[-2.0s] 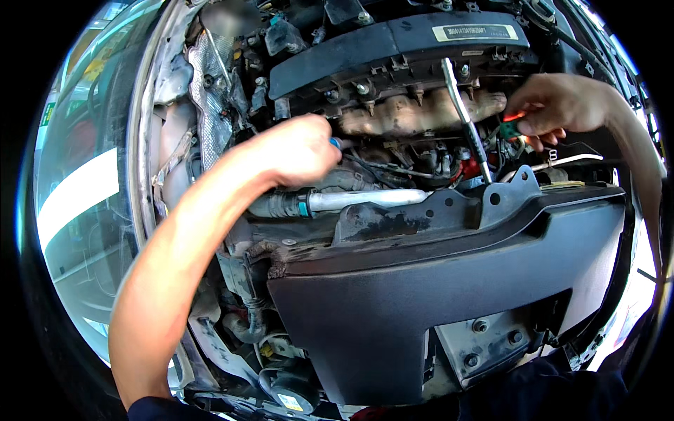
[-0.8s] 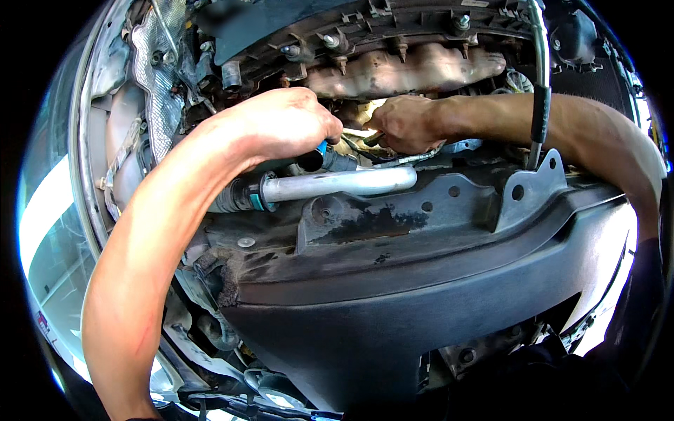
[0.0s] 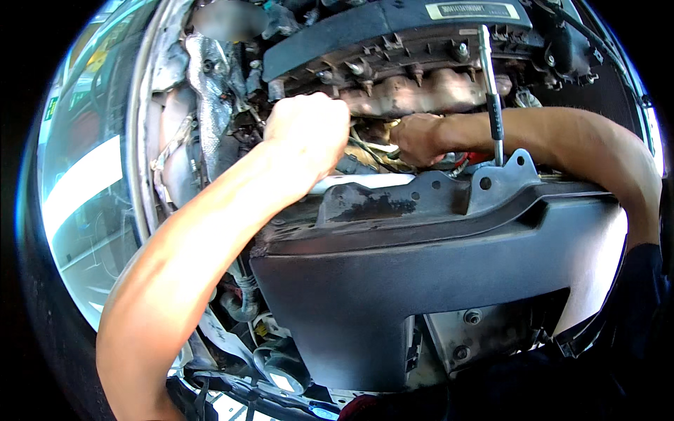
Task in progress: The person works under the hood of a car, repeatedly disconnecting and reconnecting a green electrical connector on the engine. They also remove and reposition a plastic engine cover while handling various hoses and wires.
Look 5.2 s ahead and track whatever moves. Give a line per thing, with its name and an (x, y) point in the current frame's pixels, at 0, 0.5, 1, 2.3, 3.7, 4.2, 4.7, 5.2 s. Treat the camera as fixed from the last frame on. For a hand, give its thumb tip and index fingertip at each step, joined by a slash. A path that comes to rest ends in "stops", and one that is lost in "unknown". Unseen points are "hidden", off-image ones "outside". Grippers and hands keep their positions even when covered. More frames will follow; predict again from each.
blue-handled ratchet wrench: (353, 121) (321, 126) (385, 149) (369, 149) hidden (371, 149) stops
left hand: (331, 146)/(313, 138) (314, 137)/(294, 125) (384, 174)/(359, 181) (362, 178)/(343, 177) (323, 141)/(310, 133) (361, 156)/(353, 159) (345, 139)/(320, 125) (396, 175)/(379, 173)
right hand: (413, 161)/(404, 156) (409, 162)/(402, 154) (407, 162)/(404, 158) (408, 161)/(404, 156) (404, 162)/(399, 152) (402, 163)/(398, 155) (398, 150)/(395, 133) (408, 166)/(403, 161)

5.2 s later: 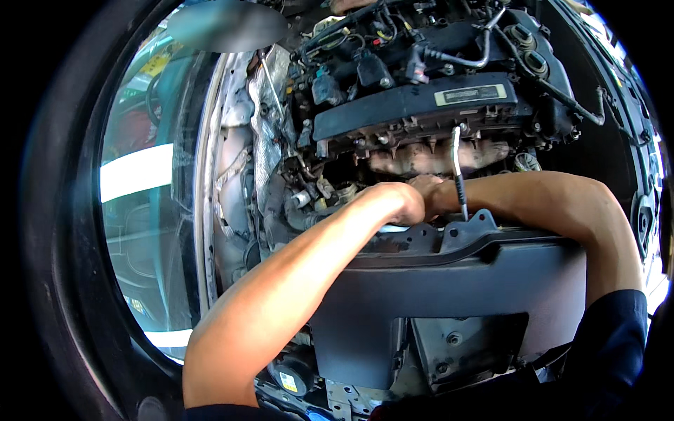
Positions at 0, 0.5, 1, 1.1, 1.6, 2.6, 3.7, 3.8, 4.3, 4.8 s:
blue-handled ratchet wrench: (393, 198) (391, 198) hidden hidden hidden (363, 175) (382, 170) (370, 175) hidden hidden
left hand: (413, 221)/(401, 218) (375, 199)/(371, 206) (372, 198)/(363, 202) (375, 199)/(365, 200) (370, 189)/(363, 188) (360, 183)/(342, 173) (372, 186)/(353, 178) (364, 184)/(343, 173) (373, 181)/(368, 185) (378, 193)/(369, 194)
right hand: (428, 216)/(425, 210) (426, 212)/(423, 201) (428, 210)/(441, 212) (428, 212)/(442, 215) (457, 217)/(466, 209) (446, 206)/(454, 203) (449, 205)/(453, 204) (449, 207)/(452, 205) (464, 212)/(475, 206) (451, 210)/(455, 203)

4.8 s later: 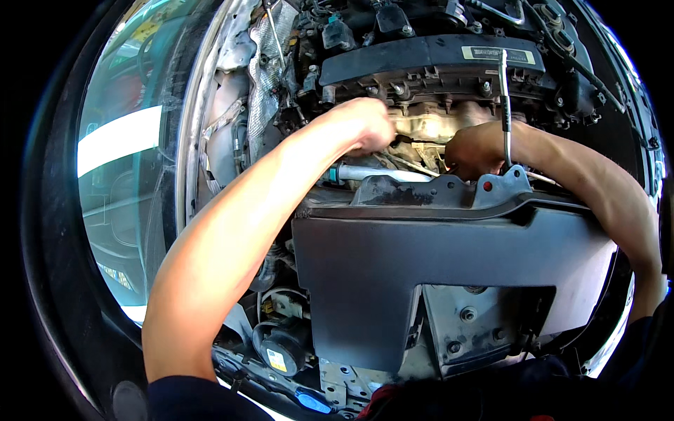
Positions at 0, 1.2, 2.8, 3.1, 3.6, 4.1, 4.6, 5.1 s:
green and black work light: (448, 172) (444, 168) (422, 151) (423, 152) (406, 156) (415, 151) stops
blue-handled ratchet wrench: hidden (387, 110) hidden (386, 123) (397, 125) hidden hidden hidden
left hand: (394, 144)/(382, 146) (377, 133)/(369, 107) (373, 132)/(361, 113) (382, 140)/(365, 129) (390, 147)/(368, 133) (375, 133)/(371, 128) (384, 139)/(370, 129) (406, 152)/(390, 164)
right hand: (468, 175)/(471, 169) (454, 188)/(454, 178) (427, 160)/(423, 155) (427, 161)/(425, 159) (419, 172)/(421, 173) (425, 170)/(438, 173) (427, 165)/(440, 170) (428, 174)/(434, 172)

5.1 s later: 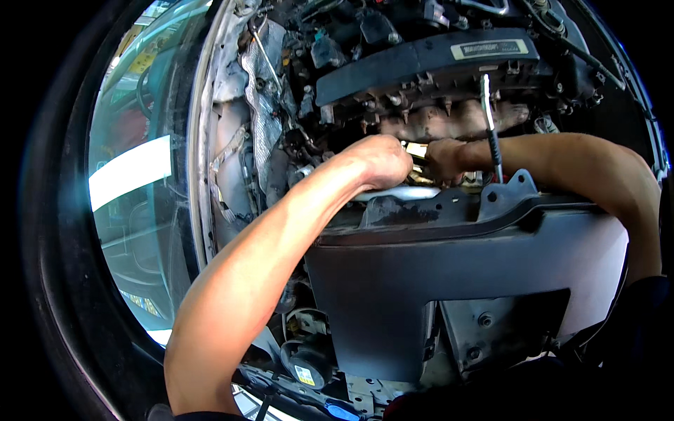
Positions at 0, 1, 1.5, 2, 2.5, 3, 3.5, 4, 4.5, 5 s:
green and black work light: (420, 161) (414, 165) (424, 158) (428, 151) (423, 161) (430, 156) (386, 96) (317, 161) (333, 174) (337, 159)
left hand: (407, 165)/(394, 178) (400, 145)/(392, 148) (405, 156)/(393, 163) (391, 157)/(384, 157) (404, 173)/(388, 179) (427, 168)/(395, 172) (368, 87)/(385, 109) (307, 162)/(311, 155) (308, 167)/(310, 169) (309, 161)/(313, 158)
right hand: (436, 179)/(442, 175) (437, 179)/(444, 174) (435, 175)/(446, 174) (445, 166)/(448, 164) (441, 169)/(444, 170) (439, 172)/(446, 175) (386, 108)/(399, 119) (432, 166)/(390, 158) (426, 164)/(403, 155) (416, 156)/(405, 147)

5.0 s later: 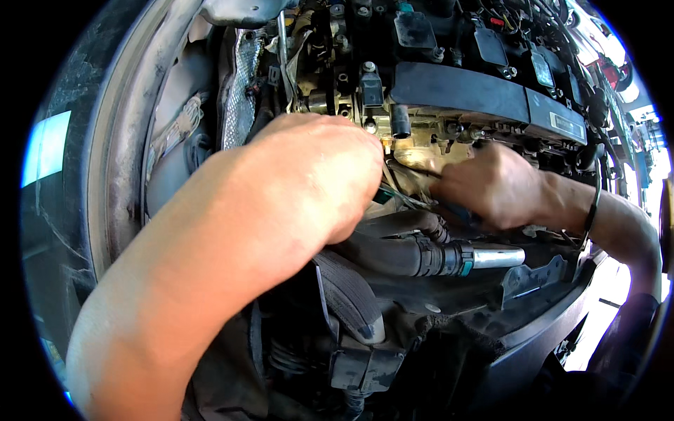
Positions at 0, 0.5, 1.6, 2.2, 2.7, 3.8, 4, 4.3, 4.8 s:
green and black work light: (381, 196) (379, 181) (363, 208) (363, 201) (353, 192) (369, 190) (353, 188) (378, 196) (389, 195)
blue-handled ratchet wrench: (455, 210) (440, 204) (434, 203) hidden hidden (411, 144) (386, 154) (381, 156) hidden
left hand: (329, 190)/(329, 186) (329, 178)/(331, 170) (322, 208)/(319, 197) (356, 218)/(330, 209) (351, 210)/(323, 203) (359, 208)/(333, 201) (343, 206)/(327, 196) (373, 211)/(364, 187) (390, 224)/(378, 212)
right hand: (461, 202)/(454, 190) (469, 226)/(468, 218) (396, 199)/(351, 105) (391, 184)/(364, 118) (395, 183)/(383, 142) (398, 159)/(366, 108) (384, 163)/(371, 132) (384, 168)/(381, 146) (385, 179)/(388, 151)

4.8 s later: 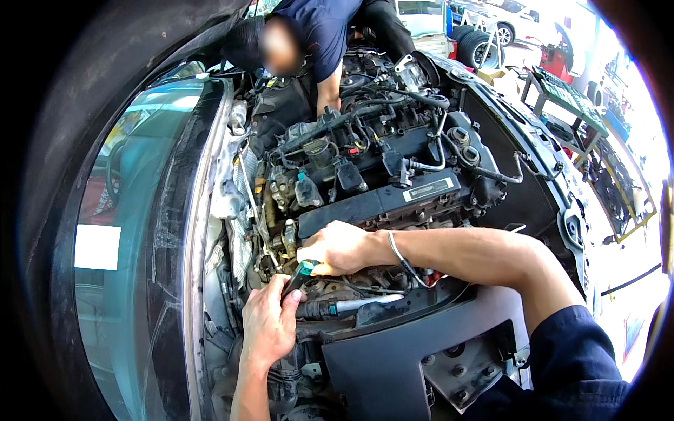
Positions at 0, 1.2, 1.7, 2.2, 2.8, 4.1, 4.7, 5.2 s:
blue-handled ratchet wrench: hidden (318, 269) (331, 279) (343, 287) (313, 270) hidden hidden hidden
right hand: (318, 275)/(314, 259) (334, 277)/(309, 259) (320, 270)/(305, 255) (356, 298)/(335, 291) (326, 276)/(311, 264) (315, 261)/(309, 252) (320, 272)/(313, 262) (368, 295)/(354, 291)

